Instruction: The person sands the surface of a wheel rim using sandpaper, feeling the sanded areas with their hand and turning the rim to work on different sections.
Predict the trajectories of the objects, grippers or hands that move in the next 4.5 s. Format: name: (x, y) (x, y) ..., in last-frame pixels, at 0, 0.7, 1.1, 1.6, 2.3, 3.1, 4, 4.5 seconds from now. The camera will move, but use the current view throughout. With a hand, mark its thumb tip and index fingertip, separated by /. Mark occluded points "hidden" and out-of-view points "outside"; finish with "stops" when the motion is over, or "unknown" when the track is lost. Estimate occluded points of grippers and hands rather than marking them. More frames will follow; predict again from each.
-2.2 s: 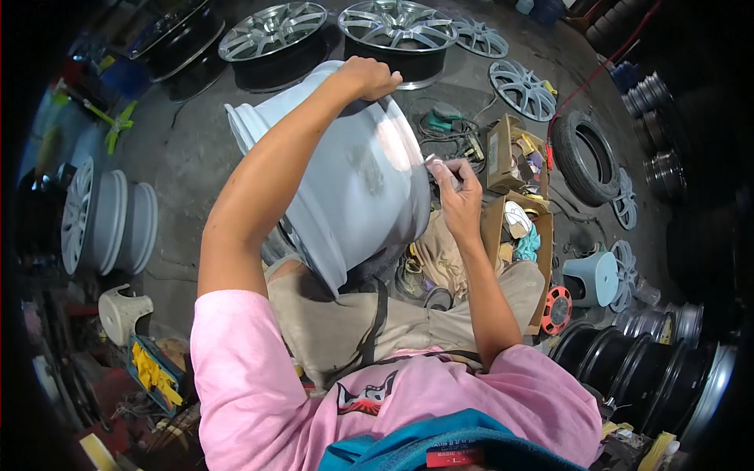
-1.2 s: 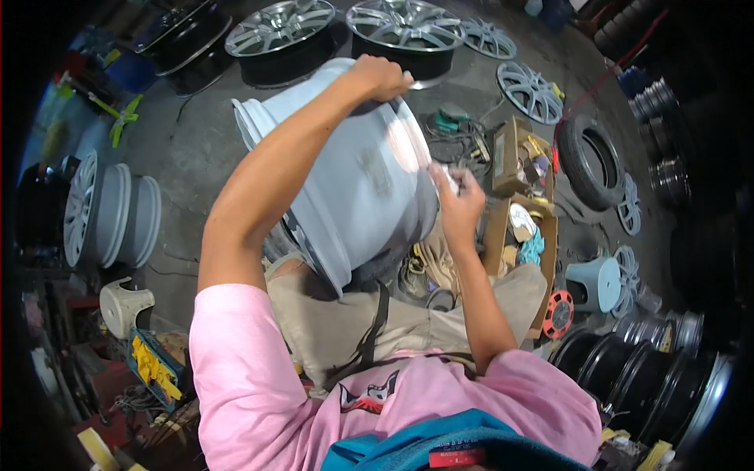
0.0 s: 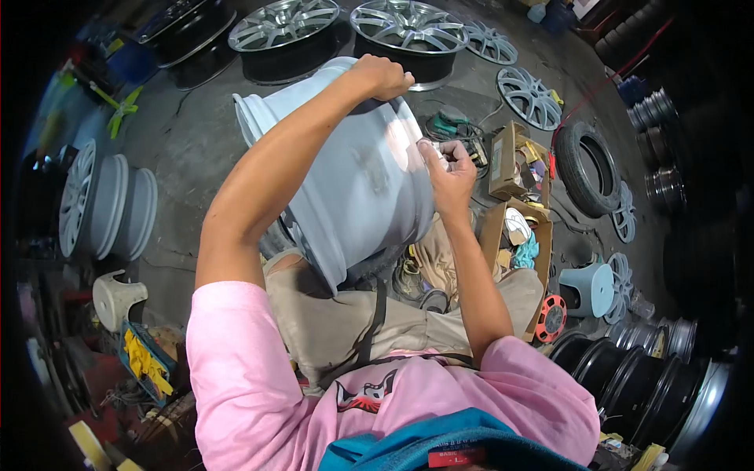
small piece of sandpaper: (437, 154) (427, 142) (405, 115) (419, 140) (434, 137) (439, 147) (415, 101) (429, 151)
right hand: (427, 151)/(432, 162) (420, 142)/(435, 154) (402, 124)/(418, 133) (403, 130)/(421, 135) (412, 129)/(432, 144) (421, 139)/(440, 150) (402, 107)/(422, 125) (415, 139)/(437, 155)

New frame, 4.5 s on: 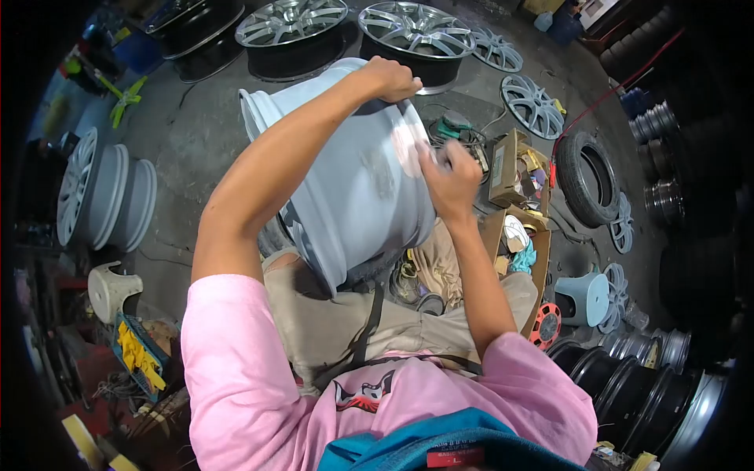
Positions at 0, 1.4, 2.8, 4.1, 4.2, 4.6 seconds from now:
grey primed wheel rim with pink filler patch: (344, 173) (346, 175) (366, 190) (424, 248) stops
small piece of sandpaper: (435, 157) (450, 196) (462, 234) (461, 238) (460, 236) (450, 239)
left hand: (419, 81)/(390, 87) (420, 82)/(391, 89) (422, 197)/(412, 134) (446, 359)/(432, 391) outside outside
right hand: (421, 144)/(442, 161) (430, 177)/(454, 194) (459, 229)/(461, 242) (468, 235)/(461, 227) (462, 237)/(457, 228) (441, 245)/(450, 237)

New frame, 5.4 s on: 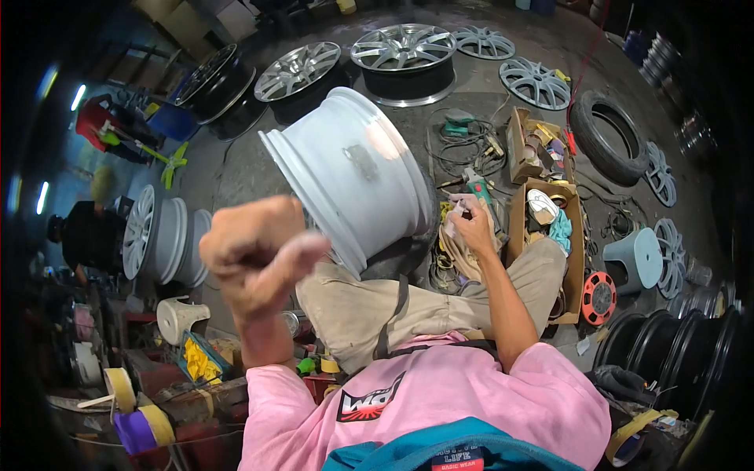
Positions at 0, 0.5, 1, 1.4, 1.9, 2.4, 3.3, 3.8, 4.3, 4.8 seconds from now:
small piece of sandpaper: (459, 208) (406, 164) (401, 157) (398, 154) (395, 151) (362, 130) (374, 134) (368, 124) (376, 135) (428, 162)
left hand: (330, 241)/(295, 263) (282, 101)/(283, 130) (277, 106)/(274, 136) stops
right hand: (449, 213)/(451, 210) (406, 173)/(405, 159) (400, 163)/(394, 150) (400, 160)/(393, 151) (395, 157)/(388, 146) (361, 140)/(358, 130) (371, 150)/(373, 143) (362, 129)/(366, 125) (372, 146)/(372, 141) (416, 170)/(421, 158)

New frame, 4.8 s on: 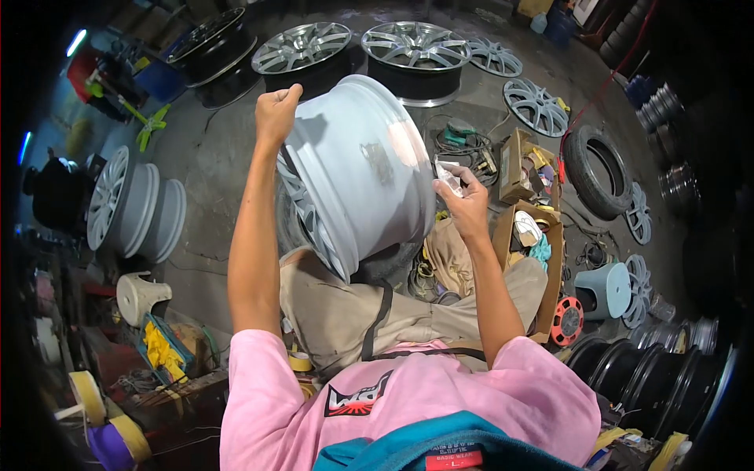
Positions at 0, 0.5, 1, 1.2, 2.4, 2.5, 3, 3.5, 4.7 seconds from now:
small piece of sandpaper: (449, 177) (464, 172) (444, 177) (448, 178) (396, 123) (400, 126) (400, 132) (394, 126) (421, 139)
right hand: (436, 183)/(441, 171) (457, 171)/(461, 167) (431, 182)/(438, 178) (438, 178)/(439, 180) (386, 125)/(402, 130) (388, 125)/(403, 131) (392, 140)/(404, 144) (384, 136)/(394, 130) (404, 136)/(430, 148)

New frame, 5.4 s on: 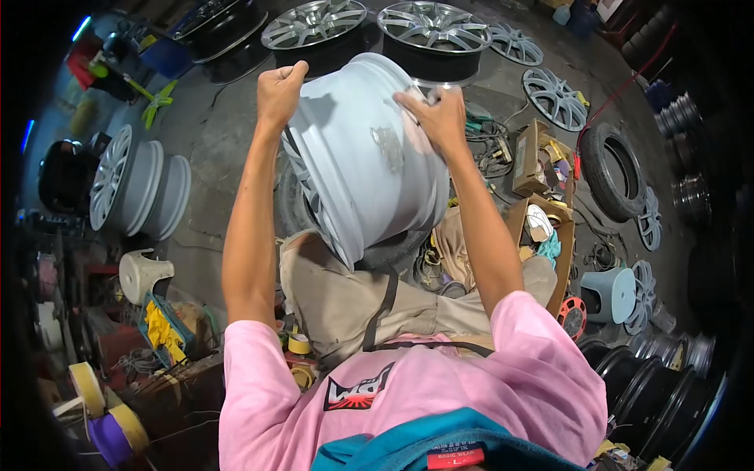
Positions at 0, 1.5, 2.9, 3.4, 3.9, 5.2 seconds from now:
grey primed wheel rim with pink filler patch: (365, 158) (363, 158) (366, 157) (362, 157) (362, 159) (381, 162)
small piece of sandpaper: (424, 99) (447, 163) (434, 99) (424, 111) (430, 112) (473, 227)
left hand: (301, 65)/(290, 93) (306, 64)/(294, 93) (308, 66)/(296, 92) (306, 66)/(295, 93) (308, 67)/(295, 93) (439, 234)/(443, 182)
right hand: (397, 100)/(433, 113) (423, 155)/(448, 171) (408, 96)/(433, 106) (412, 104)/(430, 111) (419, 111)/(432, 114) (463, 235)/(475, 232)

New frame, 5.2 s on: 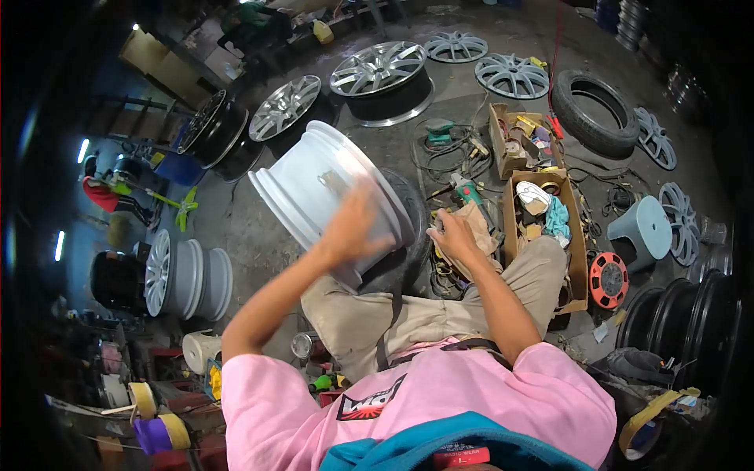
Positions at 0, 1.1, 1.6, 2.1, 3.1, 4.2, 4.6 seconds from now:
small piece of sandpaper: (437, 221) (429, 218) (431, 212) (433, 208) (420, 227) (404, 231) (401, 231)
left hand: (390, 235)/(376, 192) (386, 205)/(363, 169) (373, 202)/(346, 170) (401, 230)/(400, 218) (401, 234)/(406, 232) (391, 235)/(392, 233) (392, 233)/(394, 230)
right hand: (431, 231)/(442, 224) (427, 225)/(425, 217) (429, 221)/(427, 203) (429, 220)/(436, 214) (424, 217)/(424, 219) (406, 241)/(409, 236) (402, 239)/(403, 237)

